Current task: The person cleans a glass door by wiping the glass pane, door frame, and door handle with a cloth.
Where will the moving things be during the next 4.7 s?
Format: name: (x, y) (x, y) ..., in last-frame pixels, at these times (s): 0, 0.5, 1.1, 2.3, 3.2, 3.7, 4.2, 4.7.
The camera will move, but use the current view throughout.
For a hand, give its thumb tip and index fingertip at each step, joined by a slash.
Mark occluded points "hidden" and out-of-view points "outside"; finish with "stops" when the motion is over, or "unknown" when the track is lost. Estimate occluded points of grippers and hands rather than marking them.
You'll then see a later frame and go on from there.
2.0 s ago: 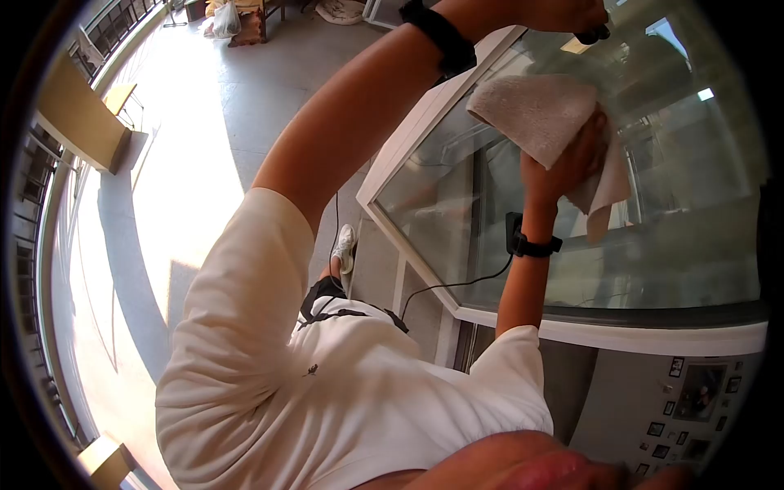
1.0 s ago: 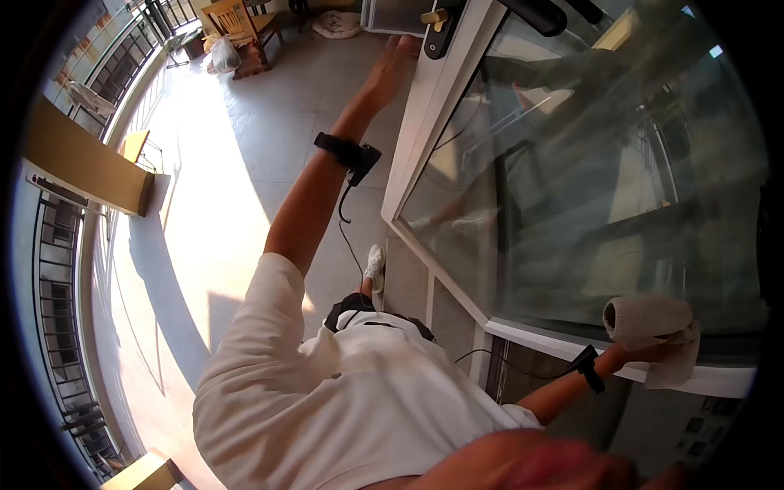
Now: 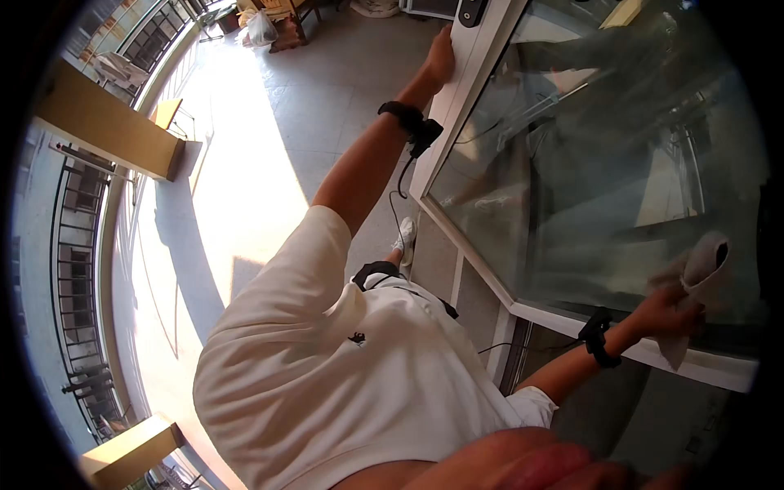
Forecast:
beige cleaning cloth: (703, 276) (532, 134) (673, 250) (469, 207) (553, 175) (499, 169) (419, 68) (441, 172)
framed glass door: (588, 178) (520, 180) (515, 172) (574, 253) (536, 211) (531, 233) (508, 253) (512, 277)
left hand: (445, 30)/(467, 32) (403, 81)/(405, 72) (383, 92)/(393, 81) (423, 124)/(435, 126) (439, 75)/(454, 99) (456, 59)/(474, 62) (449, 59)/(464, 54) (425, 84)/(462, 67)
right hand: (688, 280)/(700, 286) (529, 157)/(545, 137) (639, 242)/(679, 252) (489, 142)/(536, 95) (634, 143)/(645, 170) (565, 130)/(606, 152) (513, 52)/(529, 25) (563, 143)/(580, 149)

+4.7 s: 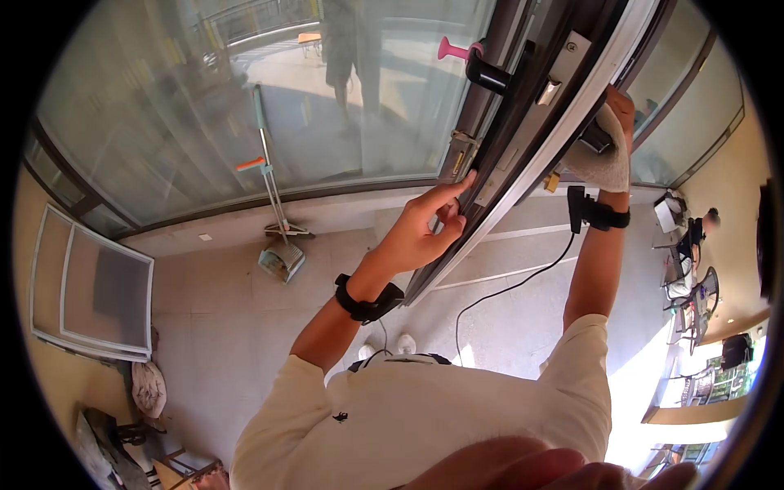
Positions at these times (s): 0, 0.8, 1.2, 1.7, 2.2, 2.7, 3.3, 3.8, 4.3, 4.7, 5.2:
beige cleaning cloth: (603, 156) (597, 176) (575, 211) (514, 205) (497, 232) (497, 224) (499, 221) (519, 219) (542, 208) (527, 249) (580, 238)
framed glass door: (514, 159) (515, 172) (509, 179) (517, 155) (513, 185) (511, 182) (511, 176) (510, 174) (494, 205) (516, 197) (556, 200)
left hand: (460, 221)/(472, 174) (489, 228)/(463, 200) (487, 223)/(462, 197) (445, 250)/(468, 197) (470, 240)/(471, 211) (473, 245)/(468, 206) (460, 267)/(471, 212) (461, 269)/(473, 213) (467, 266)/(475, 219) (475, 275)/(486, 222) (504, 299)/(525, 248)
right hand: (590, 106)/(586, 100) (559, 138)/(570, 125) (554, 192)/(569, 182) (512, 220)/(507, 212) (480, 254)/(488, 238) (483, 249)/(491, 225) (486, 230)/(497, 215) (496, 231)/(500, 219) (512, 221)/(522, 221) (503, 274)/(501, 262) (548, 247)/(578, 229)

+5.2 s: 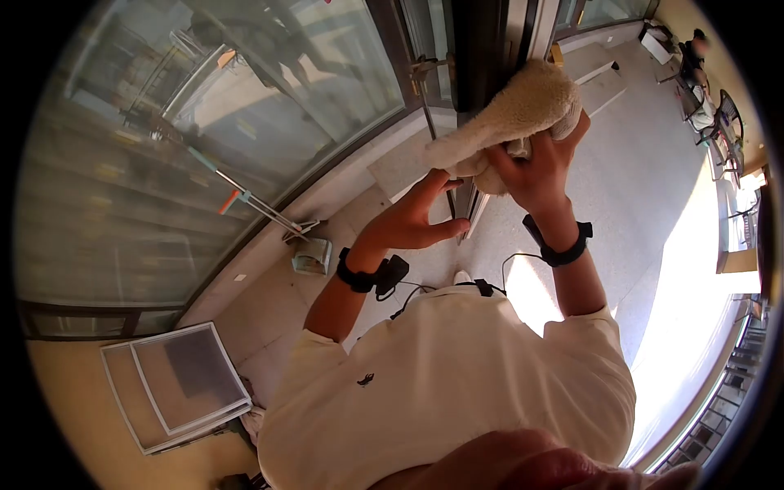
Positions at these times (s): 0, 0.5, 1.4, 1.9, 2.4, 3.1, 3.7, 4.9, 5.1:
beige cleaning cloth: (517, 113) (559, 149) (580, 143) (560, 154) (569, 122) (547, 145) (545, 93) (517, 164) (509, 187)
framed glass door: (478, 80) (556, 102) (571, 95) (551, 98) (533, 91) (498, 110) (481, 139) (487, 97) (492, 101)
left hand: (465, 225)/(464, 155) (510, 48)/(511, 26) (547, 57)/(541, 37) (526, 61)/(511, 37) (512, 64)/(493, 50) (491, 70)/(472, 57) (479, 53)/(466, 54) (460, 55)/(459, 55) (471, 64)/(468, 68)
right hand: (481, 143)/(505, 104) (550, 171)/(559, 144) (576, 146)/(587, 123) (563, 145)/(574, 121) (544, 132)/(572, 100) (522, 157)/(544, 125) (500, 115)/(541, 71) (483, 179)/(503, 147) (487, 195)/(505, 169)

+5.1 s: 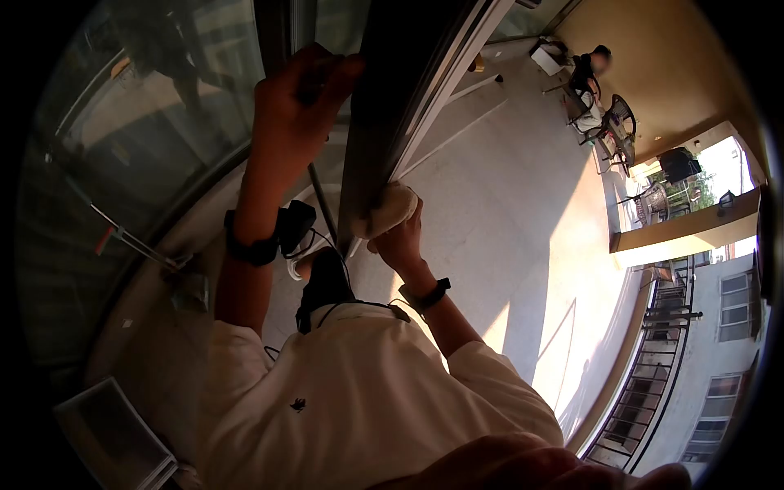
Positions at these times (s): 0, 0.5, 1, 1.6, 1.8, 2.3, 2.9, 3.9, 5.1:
beige cleaning cloth: (388, 209) (439, 177) (400, 213) (423, 203) (408, 214) (474, 163) (456, 186) (499, 6) outside
framed glass door: (374, 116) (385, 99) (389, 79) (399, 67) (398, 68) (403, 70) (406, 69) (410, 64) (412, 61)
left hand: (354, 71)/(349, 77) (364, 154)/(353, 130) (379, 165)/(370, 134) (393, 163)/(380, 135) (396, 161)/(384, 133) (400, 153)/(416, 133) (449, 211)/(457, 162) (507, 7)/outside outside
right hand: (365, 219)/(383, 190) (394, 191)/(435, 164) (383, 207)/(402, 182) (380, 200)/(400, 177) (376, 220)/(397, 199) (421, 172)/(466, 140) (431, 207)/(465, 177) outside outside

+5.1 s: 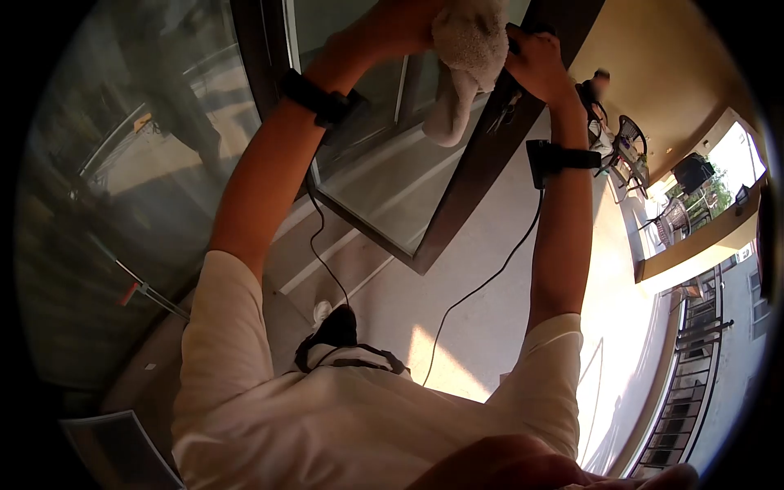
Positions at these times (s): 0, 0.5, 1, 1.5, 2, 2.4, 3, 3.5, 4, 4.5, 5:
beige cleaning cloth: (467, 55) (482, 76) (494, 63) (504, 52) (473, 75) (511, 27) (480, 32) (476, 31) (478, 42) (490, 33) (499, 31)
framed glass door: (390, 135) (405, 128) (418, 112) (380, 94) (388, 69) (395, 62) (383, 57) (394, 41) (401, 36) (399, 40) (398, 41)
left hand: (467, 43)/outside (478, 56)/(493, 36) (489, 49)/(503, 25) (486, 31)/(487, 21) (464, 63)/(468, 41) (504, 1)/outside (475, 2)/outside (476, 7)/outside (482, 12)/(477, 4) (495, 8)/(491, 1) (500, 18)/outside
right hand: (493, 47)/(494, 31) (502, 49)/(507, 37) (512, 48)/(511, 33) (515, 42)/(518, 27) (523, 20)/(515, 19) (502, 14)/(506, 16) (489, 1)/(490, 1) (495, 0)/(497, 3) (506, 9)/(509, 10) stops

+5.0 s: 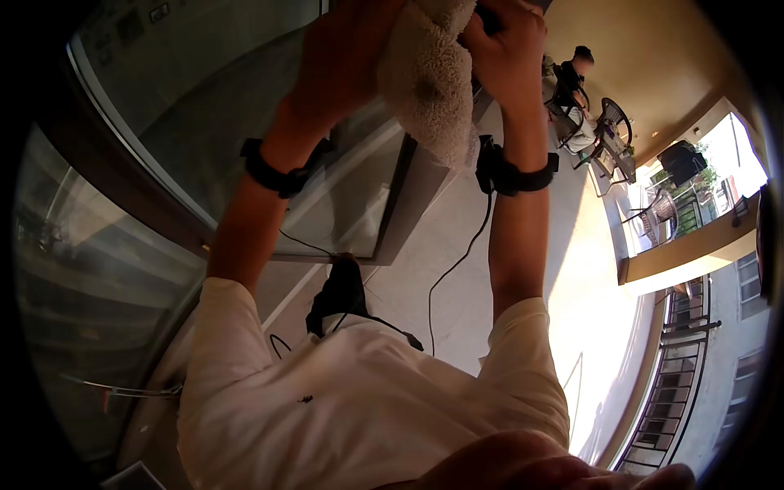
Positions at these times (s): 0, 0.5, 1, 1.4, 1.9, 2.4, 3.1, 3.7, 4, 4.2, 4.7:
beige cleaning cloth: (431, 80) (445, 76) (454, 56) (459, 78) (445, 94) (406, 82) (430, 67) (431, 68) (444, 65) (448, 54) (419, 69)
framed glass door: (251, 110) (220, 106) (232, 99) (240, 88) (246, 77) (270, 67) (267, 84) (285, 84) (279, 87) (271, 67) (261, 69)
left hand: (434, 38)/outside (422, 10)/outside outside outside outside (379, 4)/outside (410, 4)/outside (413, 20)/outside (429, 7)/outside (439, 2)/outside (433, 5)/outside
right hand: (450, 8)/(465, 10) (446, 2)/outside outside outside outside (451, 17)/(486, 1) outside outside outside outside outside

